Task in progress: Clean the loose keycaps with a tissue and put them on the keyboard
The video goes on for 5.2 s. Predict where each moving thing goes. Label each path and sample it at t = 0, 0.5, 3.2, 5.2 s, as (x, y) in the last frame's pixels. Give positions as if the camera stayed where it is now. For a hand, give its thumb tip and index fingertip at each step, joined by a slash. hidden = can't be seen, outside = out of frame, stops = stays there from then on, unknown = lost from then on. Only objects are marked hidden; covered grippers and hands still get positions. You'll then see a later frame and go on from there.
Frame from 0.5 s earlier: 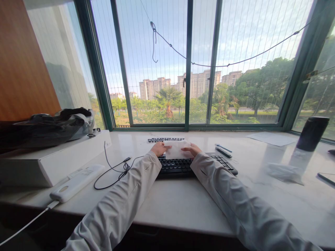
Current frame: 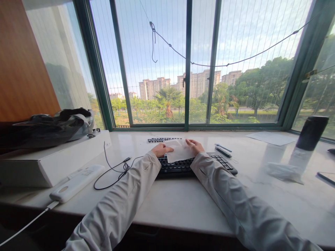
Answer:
left hand: (174, 149)/(171, 153) (168, 141)/(168, 144) (170, 142)/(169, 140) (183, 146)/(183, 145)

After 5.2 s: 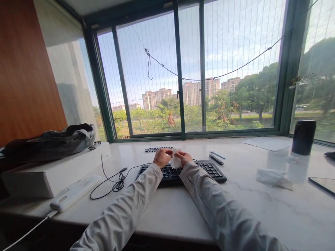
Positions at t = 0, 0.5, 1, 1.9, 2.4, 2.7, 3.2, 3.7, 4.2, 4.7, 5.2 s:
white tissue: hidden (179, 157) (182, 160) (187, 165) (187, 163) (188, 163) (185, 166) (186, 164) (187, 162) (188, 161) (183, 166)
left hand: (174, 154)/(175, 154) (175, 155)/(176, 153) (175, 157)/(176, 154) (183, 161)/(183, 158) (183, 162)/(184, 157) stops

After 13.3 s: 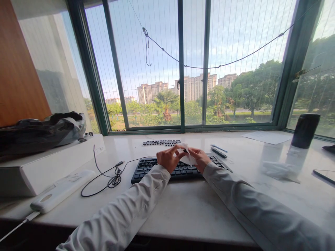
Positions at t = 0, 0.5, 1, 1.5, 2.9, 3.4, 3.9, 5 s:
white tissue: (187, 155) (187, 159) (187, 154) hidden (187, 160) (186, 159) (191, 157) (192, 166)
left hand: (187, 153)/(183, 148) (187, 153)/(183, 151) (186, 152)/(181, 152) (185, 151)/(182, 153) (188, 157)/(186, 156) (187, 156)/(184, 154) (185, 153)/(183, 150) (182, 154)/(182, 150)

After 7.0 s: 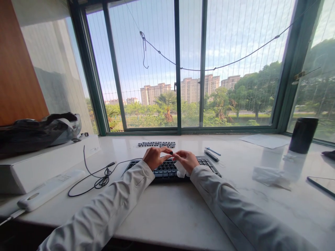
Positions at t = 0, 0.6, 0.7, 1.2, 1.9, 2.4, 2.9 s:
left hand: (172, 156)/(172, 152) (160, 167)/(161, 165) (160, 167)/(160, 166) (159, 170)/(161, 166) (160, 170)/(159, 167) (160, 171)/(159, 166) (153, 157)/(152, 155)
right hand: (173, 154)/(173, 157) (171, 162)/(171, 164) (169, 164)/(170, 165) (165, 169)/(162, 167) (162, 171)/(160, 171) (162, 171)/(162, 174) (183, 161)/(170, 147)

